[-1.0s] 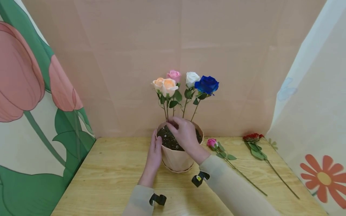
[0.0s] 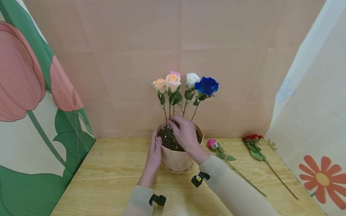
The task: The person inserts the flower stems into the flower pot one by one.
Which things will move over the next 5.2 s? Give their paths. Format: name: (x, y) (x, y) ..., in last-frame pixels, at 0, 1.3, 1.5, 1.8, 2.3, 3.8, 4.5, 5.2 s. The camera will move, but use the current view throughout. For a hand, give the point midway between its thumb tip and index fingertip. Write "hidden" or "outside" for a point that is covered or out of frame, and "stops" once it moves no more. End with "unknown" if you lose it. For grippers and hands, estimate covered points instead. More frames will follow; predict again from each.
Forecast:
peach rose: (170, 105) (164, 108) (163, 109) (158, 111) stops
right hand: (175, 121) (172, 125) (172, 125) (172, 123) (181, 125) (238, 151) (244, 166) (242, 169)

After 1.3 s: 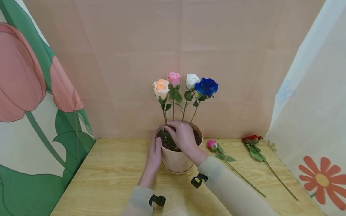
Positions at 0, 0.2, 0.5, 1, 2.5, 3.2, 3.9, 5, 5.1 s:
right hand: (171, 126) (172, 125) (172, 124) (181, 126) (238, 152) (244, 167) stops

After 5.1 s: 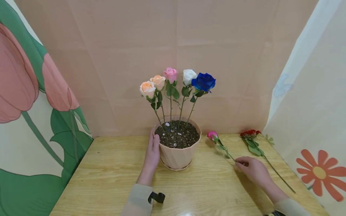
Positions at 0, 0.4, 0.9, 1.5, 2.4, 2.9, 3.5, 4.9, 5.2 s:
magenta rose: (228, 154) (226, 145) (232, 135) (236, 122) (215, 102) (188, 101) (177, 106) (170, 108) (171, 107)
right hand: (242, 163) (240, 157) (240, 150) (238, 139) (214, 120) (191, 116) (182, 118) (178, 120) (178, 120)

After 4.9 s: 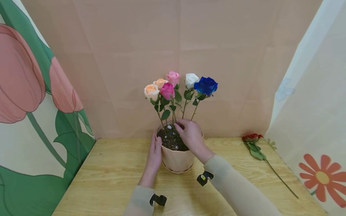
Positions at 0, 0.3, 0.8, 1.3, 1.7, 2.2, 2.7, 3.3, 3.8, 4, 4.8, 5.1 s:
right hand: (180, 123) (180, 123) (180, 124) (180, 124) (187, 126) (212, 132) (246, 137) (272, 147) (280, 160) (282, 165) (282, 172) (280, 172)

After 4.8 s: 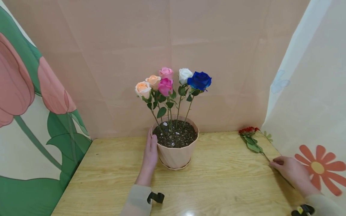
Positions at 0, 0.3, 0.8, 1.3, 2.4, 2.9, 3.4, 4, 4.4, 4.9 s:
red sunflower: (260, 150) (260, 150) (260, 151) (255, 146) (240, 126) (230, 118) (219, 109) (198, 98) (188, 103) (180, 109)
right hand: (278, 164) (276, 163) (275, 163) (271, 157) (247, 140) (232, 134) (218, 125) (200, 116) (191, 117) (187, 122)

